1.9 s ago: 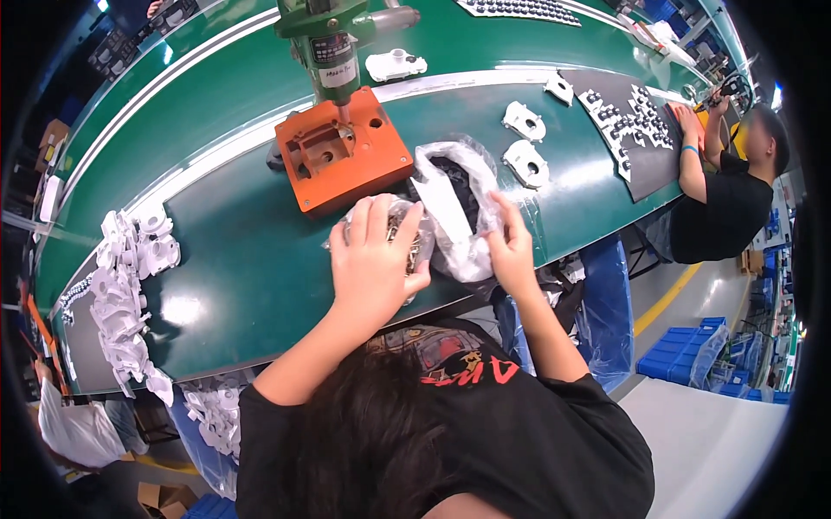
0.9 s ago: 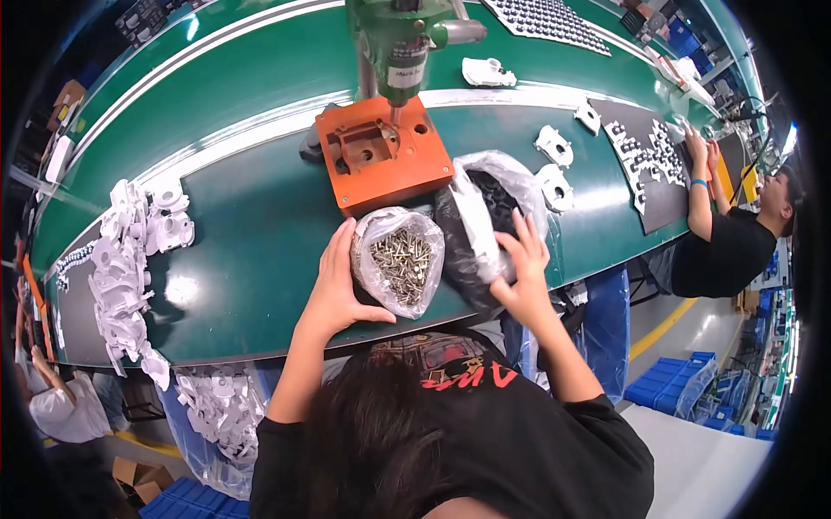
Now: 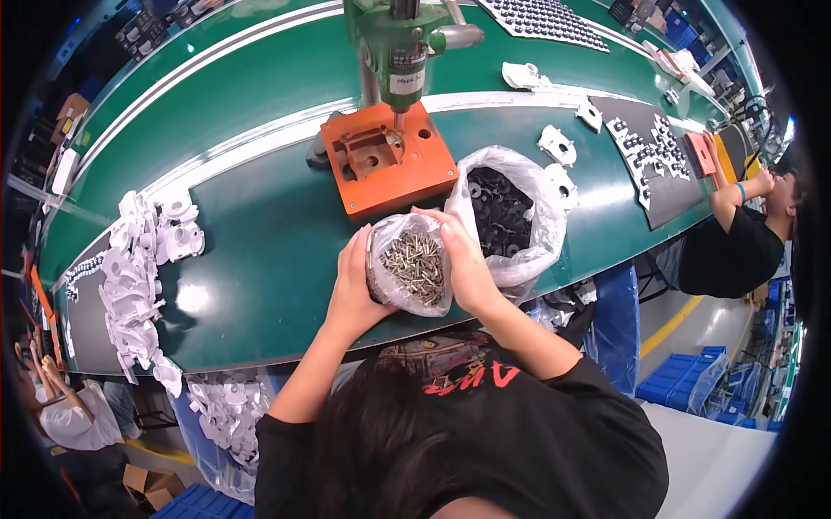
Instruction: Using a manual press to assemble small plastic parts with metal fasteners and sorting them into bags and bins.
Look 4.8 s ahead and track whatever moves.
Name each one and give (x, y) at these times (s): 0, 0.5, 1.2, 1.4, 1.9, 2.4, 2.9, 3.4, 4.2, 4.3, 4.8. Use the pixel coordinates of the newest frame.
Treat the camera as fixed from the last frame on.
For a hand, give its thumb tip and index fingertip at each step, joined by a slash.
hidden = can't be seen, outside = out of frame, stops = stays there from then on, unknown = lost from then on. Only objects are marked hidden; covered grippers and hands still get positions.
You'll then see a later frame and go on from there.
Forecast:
clear bag of metal pins: (410, 263) (508, 203) (497, 113) (484, 120) stops
flat white plastic plate with hole: (562, 187) (562, 187) (562, 187) (562, 187) (557, 180) (591, 176) (557, 192) (361, 267) (380, 188) hidden hidden
white plastic housing with tube: (182, 241) (182, 241) (182, 241) (182, 241) (182, 241) (182, 241) (199, 235) (348, 266) (375, 179) (380, 156) (386, 142)
left hand: (403, 297)/(363, 230) (491, 260)/(437, 151) (487, 145)/(468, 102) (440, 182)/(423, 145) (424, 196)/(401, 164) (322, 208)/(301, 179) (197, 233)/(189, 229) (329, 255)/(333, 247) (357, 210)/(352, 197) (357, 180)/(357, 169) (372, 164)/(366, 155)
right hand: (444, 223)/(415, 215) (583, 161)/(535, 123) (510, 93)/(501, 86) (506, 95)/(499, 89) (557, 183)/(578, 165) (594, 184)/(589, 166) (603, 192)/(580, 152) (377, 294)/(365, 214) (474, 218)/(476, 182) (496, 215)/(497, 190) (506, 208)/(505, 200)

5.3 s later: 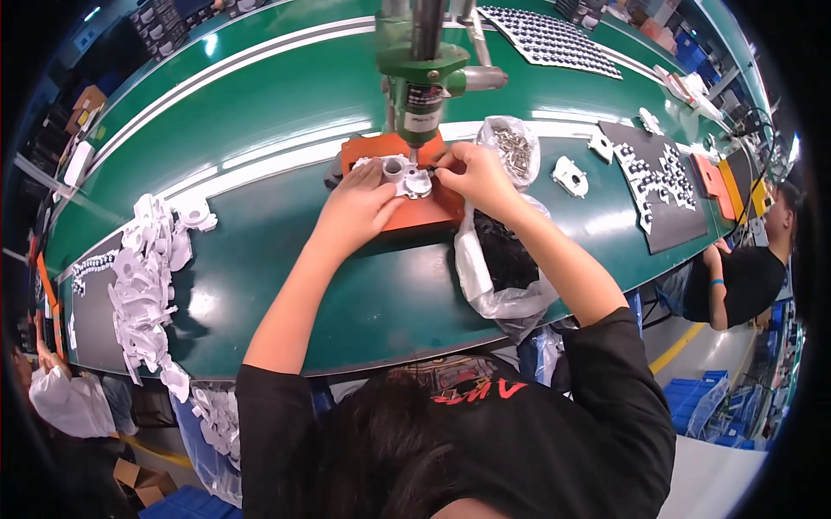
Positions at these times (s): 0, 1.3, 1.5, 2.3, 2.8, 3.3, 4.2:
white plastic housing with tube: (401, 176) (392, 175) (391, 175) (383, 176) (383, 174) (374, 177) (384, 175)
small metal pin: hidden hidden (525, 129) (422, 164) (416, 167) (413, 170) hidden
left hand: (398, 202)/(389, 192) (403, 202)/(396, 187) (402, 202)/(396, 188) (403, 203)/(393, 186) (403, 202)/(394, 182) (402, 205)/(393, 184) (403, 185)/(385, 156)
right hand: (442, 172)/(441, 166) (517, 144)/(514, 137) (525, 130)/(524, 123) (425, 162)/(425, 156) (432, 185)/(422, 167) (533, 52)/(515, 54) outside

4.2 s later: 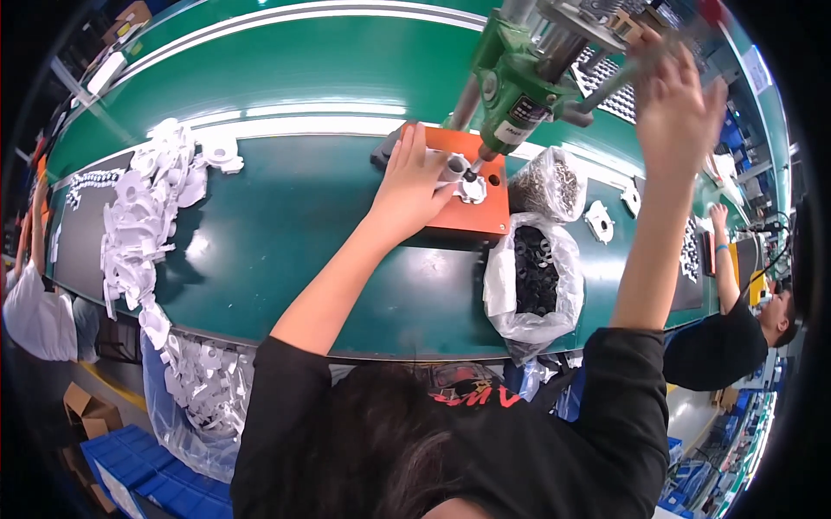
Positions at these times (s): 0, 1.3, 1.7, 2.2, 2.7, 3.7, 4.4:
white plastic housing with tube: (458, 175) (484, 35) stops
flat white plastic plate with hole: (599, 222) (623, 244) (474, 260) (504, 318) (521, 306) hidden hidden
white plastic housing with tube: (221, 154) (289, 196) (495, 259) (528, 307) (539, 293) (462, 176) (458, 175)
left hand: (453, 187)/(442, 152) (277, 193)/(276, 188) (456, 273)/(457, 262) (481, 335)/(489, 294) (487, 314)/(508, 292) (450, 204)/(443, 191) (450, 202)/(446, 187)
right hand: (707, 70)/(651, 31) (635, 257)/(609, 236) (482, 285)/(475, 234) (519, 265)/(482, 289) (515, 287)/(492, 304) (531, 281)/(534, 270) (541, 269)/(538, 260)

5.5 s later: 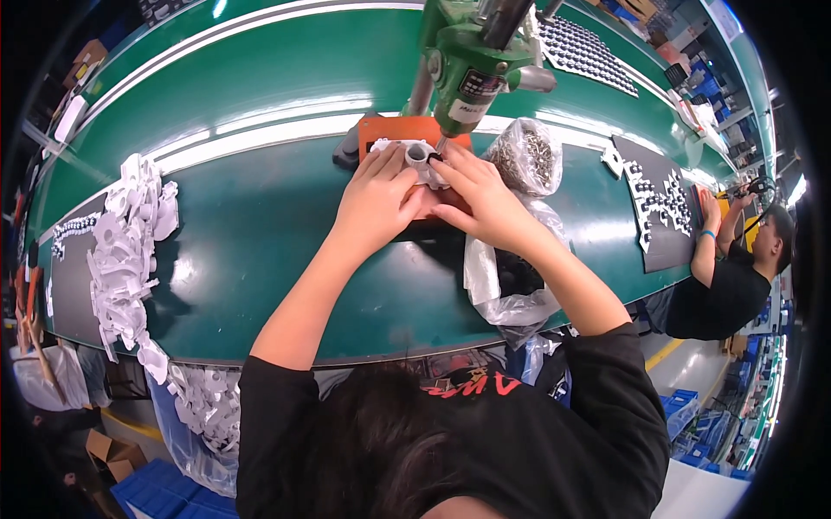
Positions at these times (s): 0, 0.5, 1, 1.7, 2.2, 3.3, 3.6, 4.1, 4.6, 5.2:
green hand press with orange fixture: (449, 131) (449, 131) (449, 131) (449, 131) (449, 131) (449, 131) (449, 131) (440, 136) (476, 122) (455, 130)
flat white plastic plate with hole: hidden hidden hidden hidden hidden (561, 41) (562, 43) (606, 81) stops
white plastic housing with tube: (548, 48) (548, 48) (548, 48) (548, 48) (548, 48) (554, 43) (559, 45) (608, 82) stops
white plastic housing with tube: (415, 160) (421, 164) (420, 164) (415, 164) (418, 156) (493, 127) (483, 130) (441, 143) (434, 155) (431, 158)
small metal pin: hidden hidden (530, 133) (436, 156) (434, 157) hidden hidden hidden hidden hidden
left hand: (416, 188)/(409, 175) (416, 188)/(409, 176) (417, 187)/(408, 177) (416, 189)/(407, 179) (416, 189)/(409, 177) (389, 211)/(392, 196) (389, 211)/(394, 198) (409, 203)/(407, 180) (427, 204)/(421, 181) (416, 177)/(400, 137)
right hand: (445, 194)/(441, 162) (541, 161)/(542, 157) (544, 136)/(540, 133) (438, 153)/(442, 150) (442, 177)/(439, 156) (551, 56)/(555, 56) (552, 54)/(548, 56) outside unknown

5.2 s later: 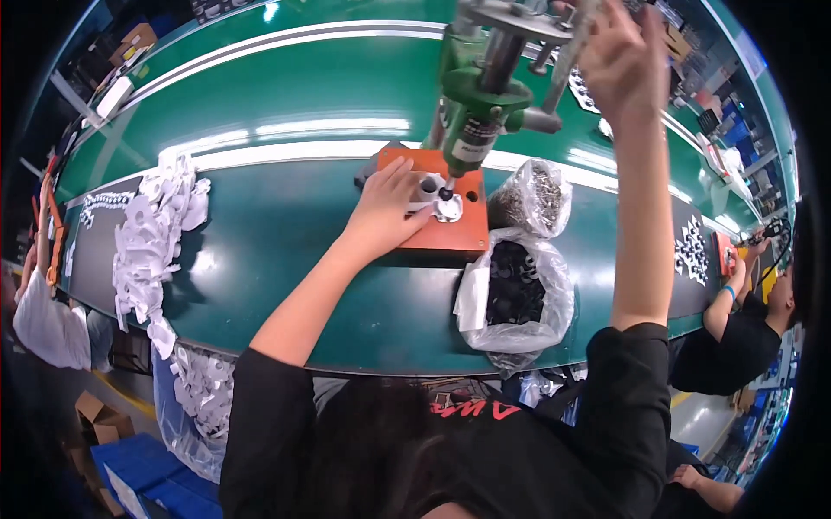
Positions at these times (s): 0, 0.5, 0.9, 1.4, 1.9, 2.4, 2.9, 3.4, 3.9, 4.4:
clear bag of metal pins: (532, 200) (532, 200) (532, 200) (532, 201) (516, 195) (467, 188) stops
clear bag of black plastic parts: (515, 292) (515, 292) (510, 292) (506, 296) (498, 298) (458, 298) (454, 296) (443, 290) (450, 289) (450, 289)
green hand press with orange fixture: (458, 169) (474, 167) (452, 168) (442, 170) (425, 172) (358, 174) stops
flat white plastic plate with hole: hidden (407, 122) (570, 98) stops
white plastic housing with tube: (432, 193) (408, 113) (570, 98) stops
flat white plastic plate with hole: (630, 206) (630, 206) (630, 206) (630, 206) (630, 206) (630, 206) (630, 206) (630, 206) (630, 211) (541, 255)
left hand: (428, 209)/(417, 169) (406, 127)/(397, 111) (401, 198)/(383, 161) (388, 192)/(388, 192) (373, 194)/(376, 194) (321, 197)/(326, 199) (392, 333)/(380, 291) (388, 327)/(376, 280) (346, 319)/(350, 309) (162, 300)/(138, 297)
right hand: (639, 13)/(583, 2) (596, 250)/(593, 220) (546, 317)/(571, 279) (530, 254)/(562, 208) (509, 248)/(546, 198) (466, 242)/(502, 185) (467, 349)/(515, 291) (468, 337)/(515, 304) (598, 199)/(625, 197) (544, 264)/(562, 229)

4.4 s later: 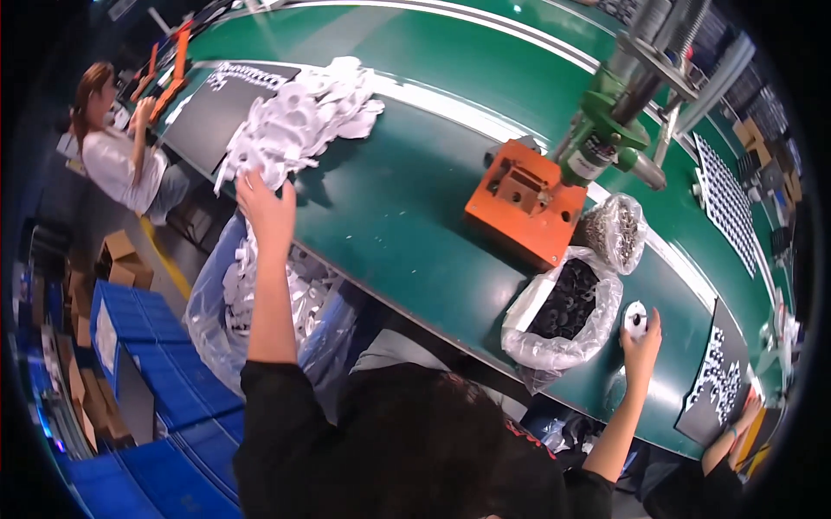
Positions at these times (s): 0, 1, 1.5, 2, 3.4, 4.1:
flat white plastic plate with hole: (635, 320) (514, 316) (507, 324) (528, 319) hidden hidden
white plastic housing with tube: (260, 182) (492, 300) (484, 304) (509, 304) (510, 217) (483, 220)
left hand: (287, 184)/(262, 168) (479, 302)/(488, 276) (478, 310)/(486, 291) (504, 301)/(503, 284) (480, 214)/(490, 205) (464, 210)/(471, 202)
right hand: (632, 329)/(659, 307) (488, 341)/(535, 272) (470, 350)/(520, 279) (497, 346)/(541, 270) (715, 207)/(712, 207) (705, 192)/(703, 194)

